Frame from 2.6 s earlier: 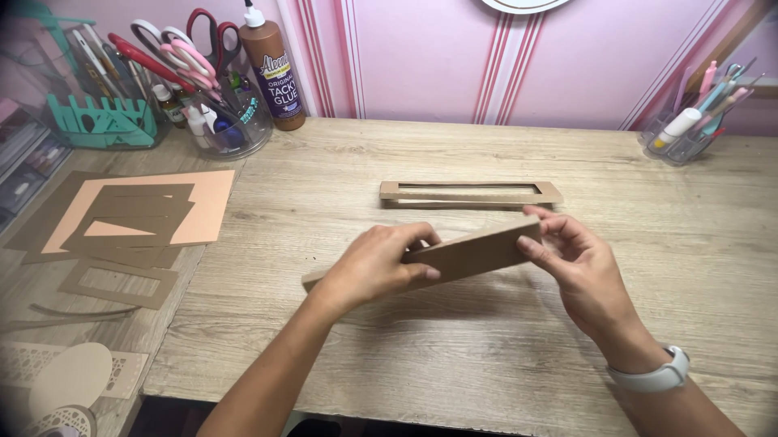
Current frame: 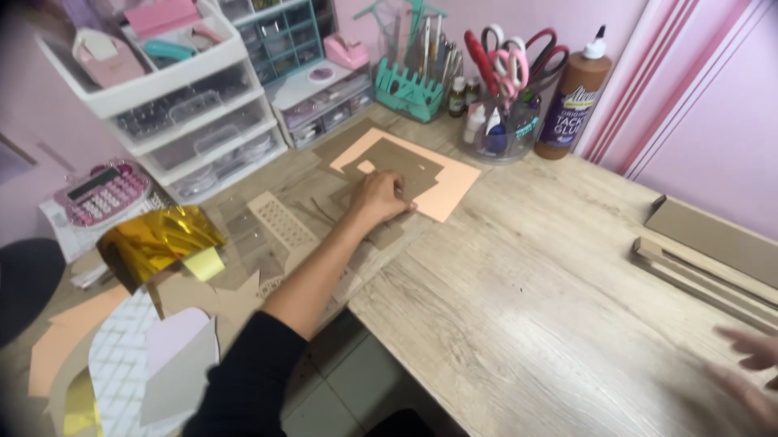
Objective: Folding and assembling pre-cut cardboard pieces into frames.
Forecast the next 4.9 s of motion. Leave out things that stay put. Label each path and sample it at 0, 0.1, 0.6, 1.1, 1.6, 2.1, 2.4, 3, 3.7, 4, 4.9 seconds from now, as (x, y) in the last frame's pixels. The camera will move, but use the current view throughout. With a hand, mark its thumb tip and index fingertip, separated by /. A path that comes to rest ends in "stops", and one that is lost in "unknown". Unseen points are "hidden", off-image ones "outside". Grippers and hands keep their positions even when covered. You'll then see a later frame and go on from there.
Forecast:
two-window cardboard frame: (389, 176) (385, 176) (488, 230) (636, 386) (677, 404) (681, 411) (677, 407) (732, 423) (728, 420) (736, 422) (696, 387)
left hand: (416, 205)/(401, 189) (401, 207)/(400, 206) (503, 255)/(510, 253) (640, 352)/(652, 330) (661, 384)/(678, 362) (696, 401)/(708, 381) (689, 396)/(698, 388) (685, 388)/(699, 342) (707, 393)/(713, 373) (703, 393)/(716, 372) (655, 309)/(658, 308)
right hand: (714, 362)/(722, 327) (691, 382)/(696, 344) (685, 347)/(640, 331) (681, 391)/(676, 347) (700, 401)/(706, 369) (711, 409)/(719, 384) (706, 404)/(713, 387) (725, 404)/(733, 387) (731, 408)/(730, 399) (738, 409)/(737, 398) (761, 421)/(750, 423)

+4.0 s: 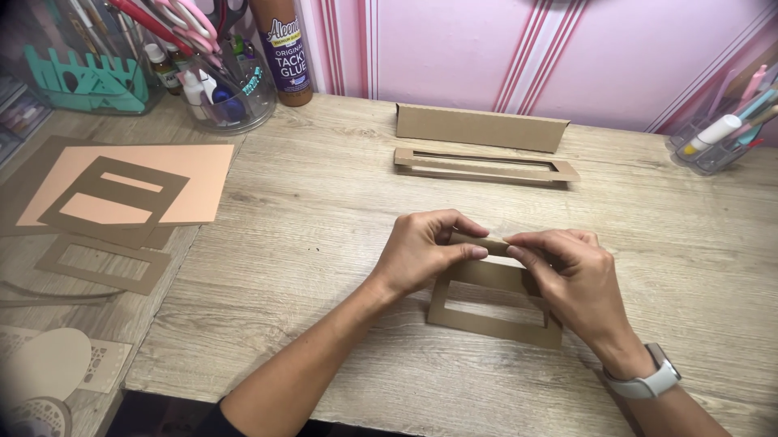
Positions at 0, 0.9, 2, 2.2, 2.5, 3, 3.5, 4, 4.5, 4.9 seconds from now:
two-window cardboard frame: (494, 279) (461, 262) (498, 302) (510, 267) (508, 214) (502, 206) (486, 210) (486, 211) (483, 215) (491, 211)
left hand: (486, 254)/(489, 230) (435, 199)/(438, 196) (471, 266)/(480, 257) (474, 261)/(470, 249) (479, 249)/(466, 232) (492, 256)/(493, 239) (504, 259)/(495, 244) (491, 248)/(481, 220) (492, 251)/(484, 229) (492, 249)/(484, 236)
right hand: (512, 251)/(509, 243) (531, 249)/(527, 253) (525, 251)/(522, 209) (545, 234)/(560, 204) (504, 264)/(507, 242) (499, 260)/(500, 238) (503, 258)/(495, 244) (514, 250)/(500, 240) (516, 249)/(503, 243) (505, 255)/(503, 247)

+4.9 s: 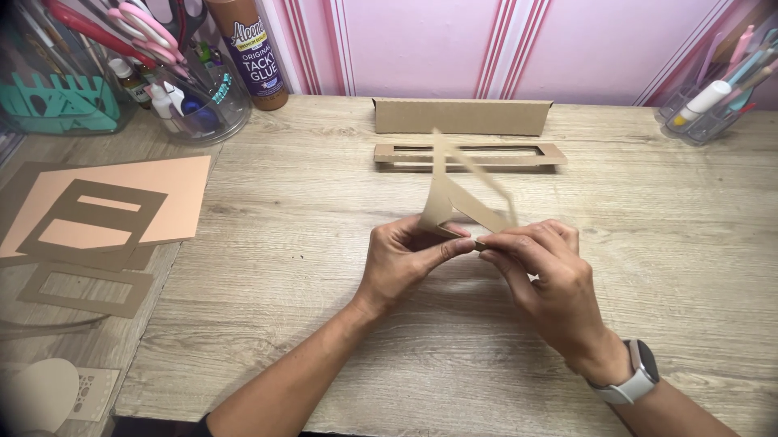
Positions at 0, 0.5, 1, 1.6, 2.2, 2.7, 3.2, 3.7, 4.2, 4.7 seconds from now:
two-window cardboard frame: (468, 204) (467, 207) (451, 200) (439, 210) (452, 195) (464, 205) (460, 198) (469, 187) (476, 203) (481, 211)
left hand: (472, 244)/(464, 230) (470, 234)/(465, 230) (466, 235)/(455, 215) (482, 250)/(468, 239) (470, 250)/(465, 238) (492, 267)/(475, 251) (481, 255)/(464, 238) (468, 236)/(445, 216) (472, 246)/(459, 227) (476, 252)/(465, 232)
right hand: (487, 248)/(483, 240) (489, 251)/(489, 247) (487, 248)/(492, 231) (486, 251)/(492, 245) (516, 243)/(518, 192) (500, 254)/(508, 205) (497, 256)/(510, 196) (495, 257)/(514, 202) (489, 256)/(497, 236) (485, 259)/(493, 237)

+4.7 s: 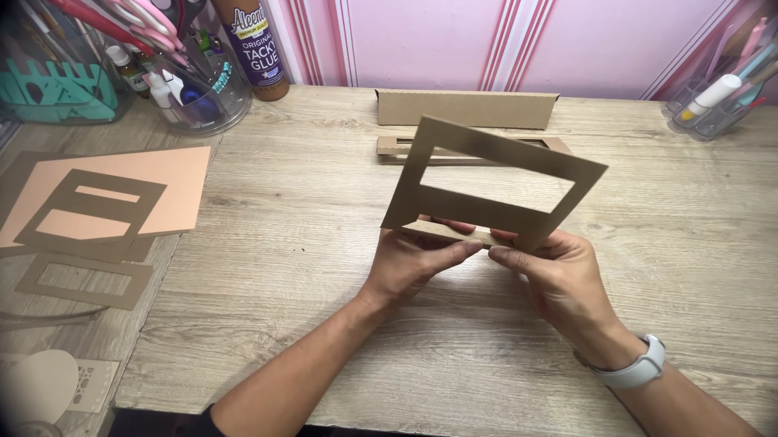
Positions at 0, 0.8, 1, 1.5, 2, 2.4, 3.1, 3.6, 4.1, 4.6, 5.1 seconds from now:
two-window cardboard frame: (484, 205) (493, 201) (496, 204) (490, 198) (495, 197) (489, 204) (488, 196) (470, 289) (473, 221) (456, 232) (451, 239)
left hand: (478, 247)/(467, 226) (471, 240)/(461, 219) (468, 238)/(460, 217) (463, 232)/(454, 216) (470, 234)/(450, 208) (489, 237)/(459, 218) (440, 200)/(429, 185) (468, 254)/(459, 209) (425, 191)/(381, 155) (486, 240)/(486, 216) (477, 241)/(479, 230)
right hand: (487, 254)/(496, 231) (497, 247)/(505, 225) (502, 248)/(511, 224) (500, 247)/(507, 226) (491, 244)/(498, 231) (481, 244)/(487, 234) (525, 226)/(530, 221) (518, 239)/(501, 213) (525, 233)/(519, 227) (497, 244)/(495, 233) (486, 249)/(494, 229)

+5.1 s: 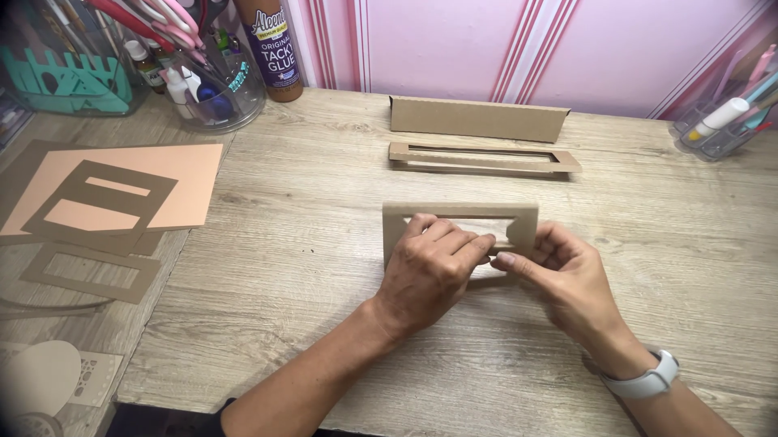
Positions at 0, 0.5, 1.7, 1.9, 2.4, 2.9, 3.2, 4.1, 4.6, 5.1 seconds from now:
two-window cardboard frame: (462, 246) (504, 220) (500, 254) (501, 256) (499, 235) (494, 240) stops
left hand: (488, 249)/(491, 239) (477, 231)/(405, 142) (489, 261)/(455, 183) (491, 263)/(462, 191) (453, 222)/(430, 180) (472, 233)/(475, 226) (486, 250)/(478, 226) (487, 254)/(472, 215) (494, 236)/(493, 235) (487, 234)/(478, 243)
right hand: (496, 258)/(505, 239) (553, 225)/(550, 221) (503, 258)/(515, 236) (498, 254)/(514, 236) (542, 234)/(538, 219) (531, 239)/(519, 236) (515, 255)/(519, 232) (498, 251)/(510, 228) (490, 250)/(495, 229) (496, 250)/(502, 241)

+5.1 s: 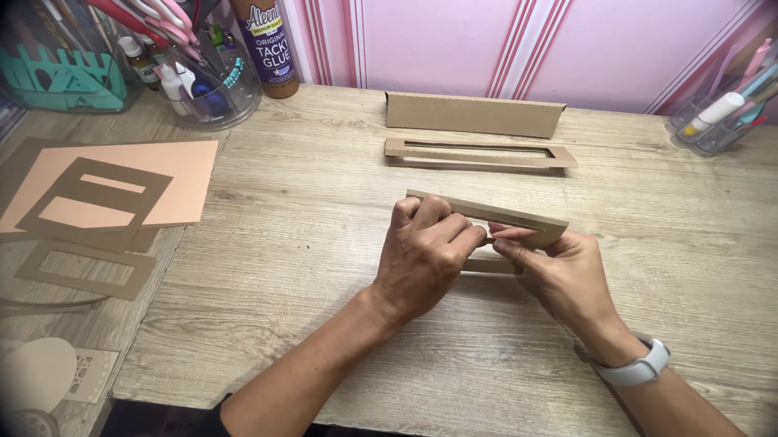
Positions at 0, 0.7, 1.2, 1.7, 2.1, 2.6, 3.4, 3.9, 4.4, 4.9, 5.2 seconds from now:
two-window cardboard frame: (486, 240) (501, 227) (495, 235) (498, 235) (492, 235) (493, 231) (487, 238) (469, 304) (435, 286) (467, 305) (436, 299)
left hand: (481, 229)/(473, 239) (470, 227)/(417, 152) (469, 240)/(447, 177) (471, 239)/(453, 183) (467, 238)/(454, 195) (459, 219)/(454, 209) (463, 234)/(445, 198) (458, 221)/(464, 196) (481, 243)/(472, 221) (486, 263)/(475, 245) (482, 254)/(474, 240)
right hand: (490, 246)/(496, 236) (536, 231)/(536, 220) (524, 237)/(525, 225) (529, 233)/(527, 229) (524, 236)/(523, 228) (530, 228)/(524, 217) (523, 243)/(519, 233) (510, 242)/(496, 237) (496, 241)/(491, 236) (477, 255)/(476, 255) (482, 243)/(487, 235)

